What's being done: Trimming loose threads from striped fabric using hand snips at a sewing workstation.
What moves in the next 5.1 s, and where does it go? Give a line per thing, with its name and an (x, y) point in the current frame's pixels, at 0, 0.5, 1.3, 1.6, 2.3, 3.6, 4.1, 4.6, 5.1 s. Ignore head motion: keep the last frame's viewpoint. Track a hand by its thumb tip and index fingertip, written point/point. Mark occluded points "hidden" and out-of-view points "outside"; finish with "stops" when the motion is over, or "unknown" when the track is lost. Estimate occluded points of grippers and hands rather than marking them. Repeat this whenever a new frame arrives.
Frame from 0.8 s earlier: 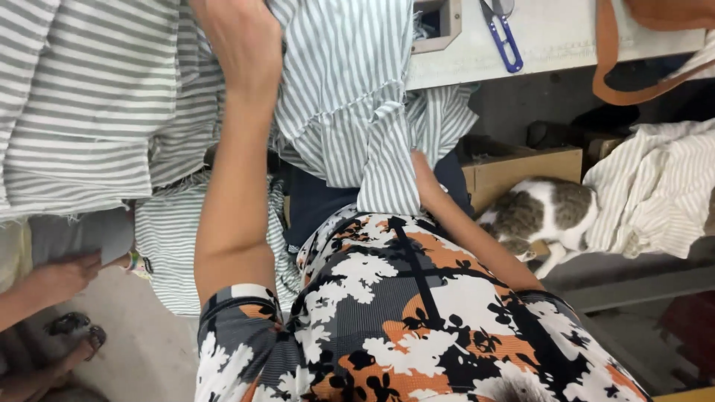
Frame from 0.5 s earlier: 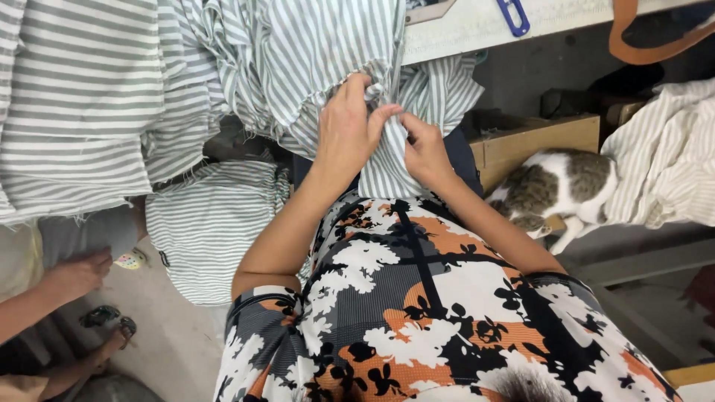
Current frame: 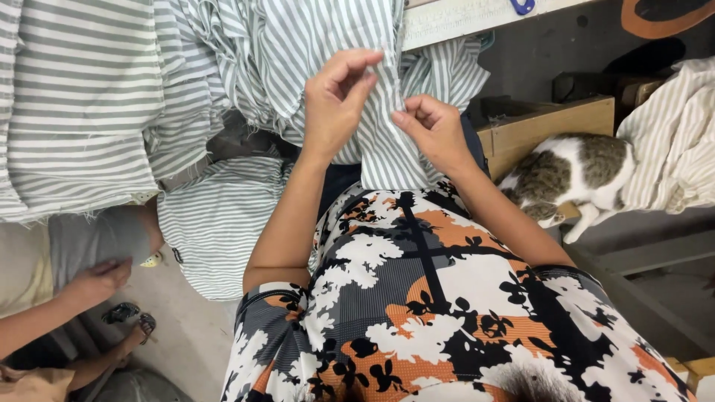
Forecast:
grey and white striped garment: (349, 61) (350, 57) (342, 56) (348, 54) (347, 59) (340, 61) (336, 56) (324, 46) (327, 46)
left hand: (374, 77)/(383, 58) (378, 48)/(383, 55) (378, 59)/(373, 54) (384, 64)/(382, 55) (386, 69)/(387, 59) (384, 67)/(383, 56) (385, 70)/(382, 50) (390, 62)/(375, 46) (375, 56)/(378, 48)
right hand: (394, 114)/(399, 121) (393, 110)/(404, 119) (392, 41)/(412, 9) (395, 55)/(392, 59) (396, 64)/(393, 72) (396, 67)/(387, 70) (398, 71)/(383, 70) (395, 47)/(381, 63) (391, 25)/(398, 43)

